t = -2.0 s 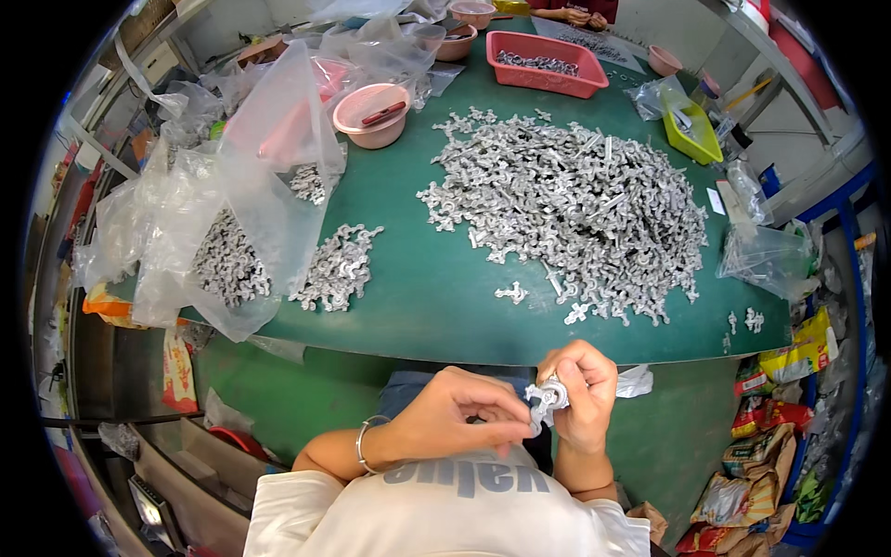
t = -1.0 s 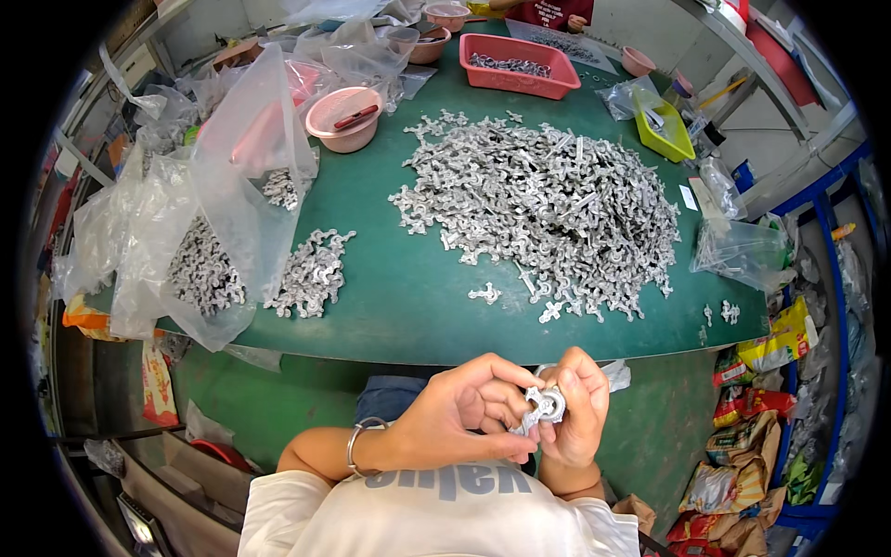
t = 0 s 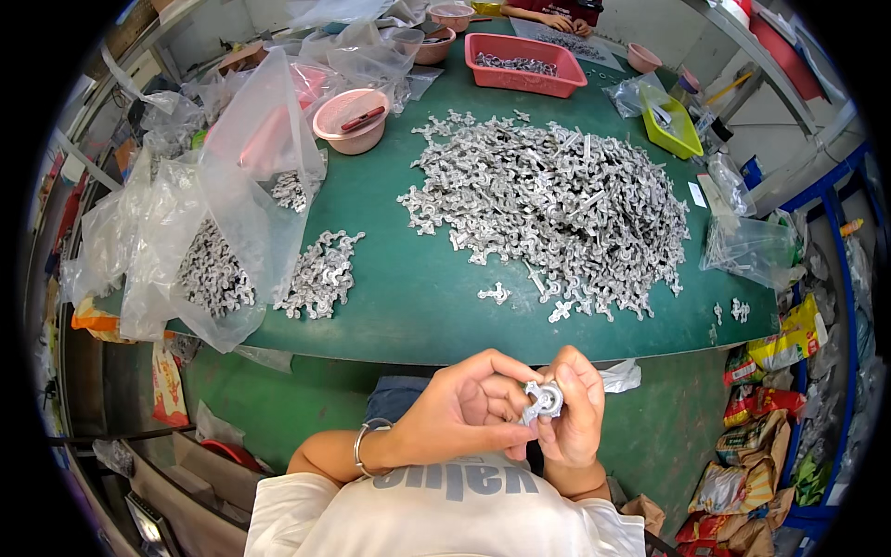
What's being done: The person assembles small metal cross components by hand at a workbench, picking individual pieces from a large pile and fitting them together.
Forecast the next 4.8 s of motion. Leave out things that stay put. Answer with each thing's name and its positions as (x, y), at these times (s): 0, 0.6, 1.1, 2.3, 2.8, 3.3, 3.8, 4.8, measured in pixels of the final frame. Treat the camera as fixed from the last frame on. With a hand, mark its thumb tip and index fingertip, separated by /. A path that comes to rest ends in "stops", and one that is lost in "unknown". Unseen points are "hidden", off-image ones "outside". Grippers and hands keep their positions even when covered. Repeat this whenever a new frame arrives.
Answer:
small silver metal cross: (542, 401) (528, 377) (527, 371) hidden hidden hidden hidden hidden
small silver metal cross: (496, 294) (496, 294) (496, 294) (505, 298) (529, 360) (532, 368) stops
handful of silver metal pieces: hidden hidden (571, 380) (557, 329) (569, 372) (573, 379) hidden hidden
left hand: (523, 439)/(539, 380) (508, 393)/(530, 366) (501, 391)/(501, 356) (493, 305)/(492, 297) (508, 352)/(516, 376) (509, 377)/(515, 373) (498, 364)/(505, 377) (498, 367)/(505, 378)
right hand: (567, 365)/(556, 385) (555, 372)/(541, 364) (545, 374)/(537, 349) (536, 318)/(539, 295) (541, 360)/(534, 340) (549, 368)/(540, 351) (556, 361)/(549, 376) (556, 351)/(548, 375)

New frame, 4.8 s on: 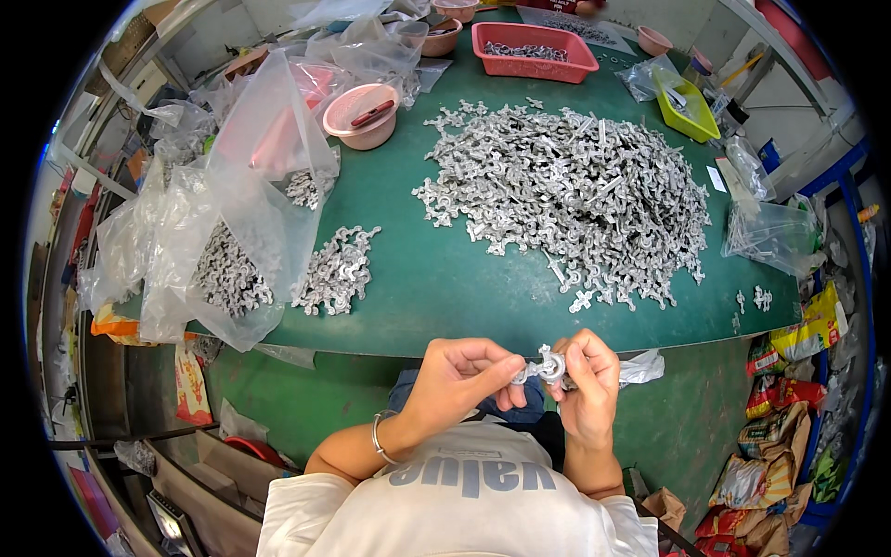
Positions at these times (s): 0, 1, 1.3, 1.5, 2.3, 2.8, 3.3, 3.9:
small silver metal cross: (546, 368) (326, 287) hidden hidden hidden hidden hidden hidden
small silver metal cross: hidden hidden (567, 287) (531, 314) (516, 356) (485, 332) (332, 273) hidden
handful of silver metal pieces: hidden hidden hidden (552, 340) (570, 385) (539, 367) hidden hidden
left hand: (515, 360)/(522, 372) (337, 283)/(328, 279) (419, 292)/(417, 278) (484, 322)/(489, 297) (496, 364)/(502, 341) (469, 331)/(474, 310) (344, 271)/(342, 257) (506, 326)/(517, 297)
right hand: (575, 343)/(567, 368) (561, 288)/(581, 282) (568, 288)/(577, 275) (554, 304)/(534, 313) (532, 370)/(544, 355) (515, 354)/(524, 335) (607, 301)/(615, 299) (571, 322)/(561, 327)

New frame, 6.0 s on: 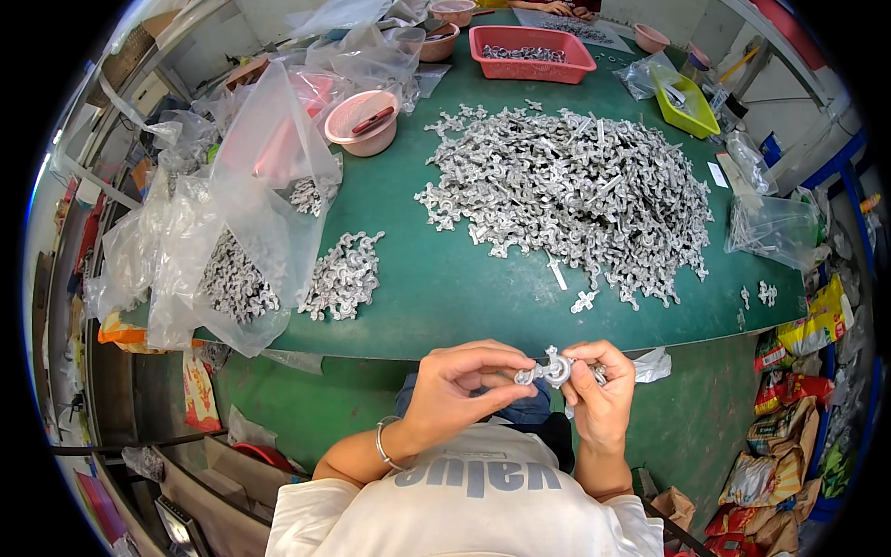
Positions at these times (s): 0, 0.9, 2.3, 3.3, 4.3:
handful of silver metal pieces: (597, 373) hidden (566, 341) (568, 356) (558, 377)
left hand: (520, 392)/(528, 363) (515, 359)/(528, 377) (479, 296)/(490, 283) (509, 338)/(522, 331) (500, 343)/(520, 344)
right hand: (573, 362)/(565, 355) (578, 347)/(572, 354) (566, 307)/(557, 306) (555, 340)/(552, 322) (568, 340)/(559, 351)

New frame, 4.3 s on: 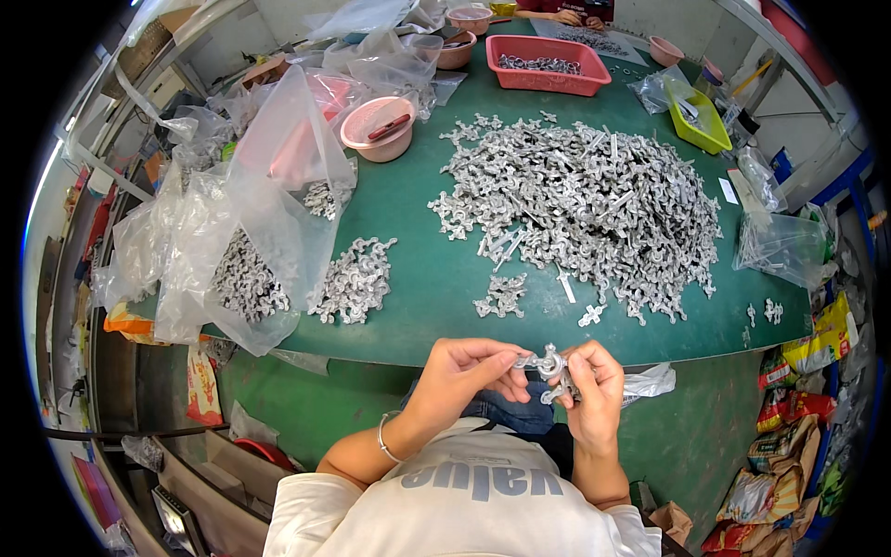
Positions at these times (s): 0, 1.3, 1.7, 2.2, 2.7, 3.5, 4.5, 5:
small silver metal cross: (543, 363) (519, 335) (343, 288) (388, 293) (412, 276) stops
small silver metal cross: hidden hidden hidden hidden (543, 291) (516, 353) (523, 380) (528, 390)
handful of silver metal pieces: (562, 390) (562, 372) hidden hidden hidden (537, 377) (541, 410) (546, 416)
left hand: (508, 355)/(527, 356) (481, 338)/(493, 334) (345, 285)/(342, 276) (391, 295)/(394, 285) (444, 310)/(446, 299) (501, 368)/(507, 342) (500, 386)/(513, 365) (507, 407)/(521, 362)
right hand: (575, 354)/(565, 364) (572, 333)/(561, 335) (529, 305)/(530, 283) (530, 297)/(527, 282) (551, 286)/(549, 285) (539, 347)/(527, 329) (549, 372)/(538, 362) (552, 383)/(539, 369)

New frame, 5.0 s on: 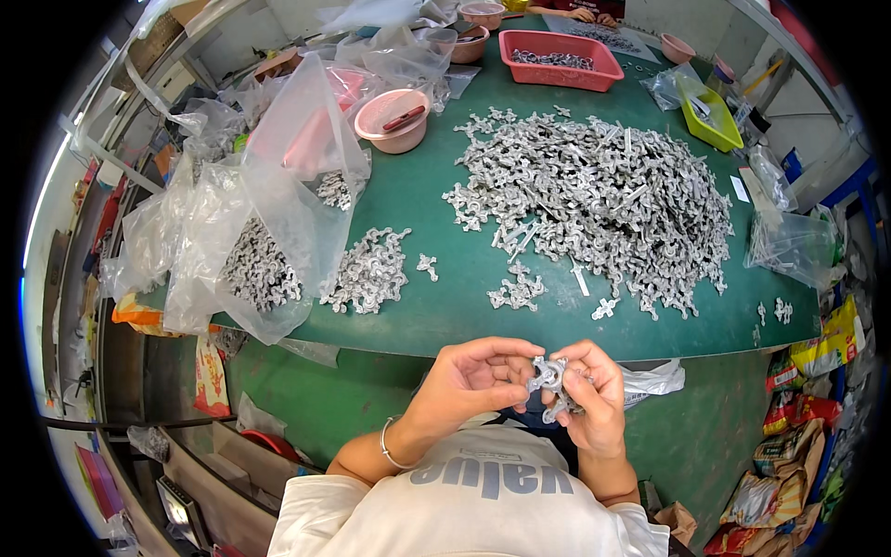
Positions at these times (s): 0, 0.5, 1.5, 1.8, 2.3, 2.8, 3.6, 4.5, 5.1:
small silver metal cross: (547, 375) (610, 336) (767, 312) stops
small silver metal cross: hidden hidden hidden hidden hidden (548, 282) (551, 328) (564, 364) (570, 372)
handful of silver metal pieces: (561, 405) (601, 368) hidden hidden hidden hidden (591, 351) (577, 389) (580, 394)
left hand: (523, 395)/(537, 350) (537, 363)/(545, 328) (527, 335)/(532, 324) (531, 342)/(538, 331) (510, 342)/(516, 329) (510, 341)/(518, 327) (538, 345)/(529, 306) (529, 357)/(544, 359) (537, 378)/(548, 368)
right hand: (568, 372)/(555, 358) (618, 340)/(611, 327) (741, 301)/(741, 298) (587, 304)/(594, 285) (553, 283)/(558, 283) (554, 285)/(561, 284) (564, 348)/(570, 322) (590, 358)/(572, 370) (597, 357)/(573, 372)

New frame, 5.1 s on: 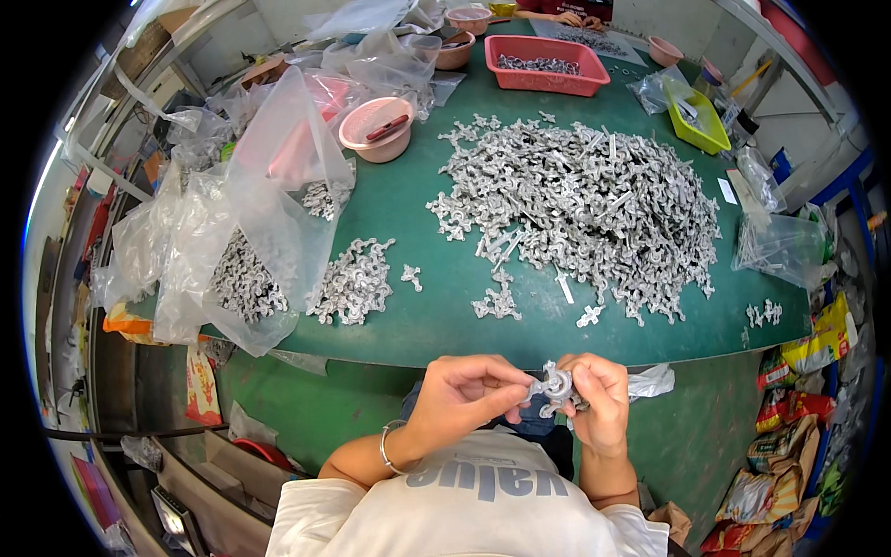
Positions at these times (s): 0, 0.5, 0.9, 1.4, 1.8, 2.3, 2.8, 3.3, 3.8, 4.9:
small silver metal cross: (551, 384) (560, 399) (557, 396) (548, 392) (533, 397) (529, 389) (382, 282) hidden hidden hidden
small silver metal cross: hidden hidden hidden hidden hidden hidden hidden hidden (510, 310) (531, 364)
handful of silver metal pieces: (562, 405) (583, 406) hidden hidden hidden hidden (545, 329) hidden hidden (546, 394)
left hand: (518, 390)/(529, 380) (535, 429)/(539, 401) (534, 425)/(534, 402) (530, 414)/(531, 390) (536, 418)/(543, 382) (534, 403)/(545, 385) (392, 292)/(386, 278) (420, 302)/(415, 280) (501, 328)/(502, 296) (510, 353)/(513, 362)
right hand: (579, 368)/(555, 383) (580, 369)/(556, 390) (576, 368)/(553, 386) (571, 371)/(555, 388) (543, 394)/(550, 390) (541, 392)/(551, 390) (527, 325)/(534, 314) (520, 317)/(527, 316) (529, 317)/(532, 312) (553, 370)/(543, 386)

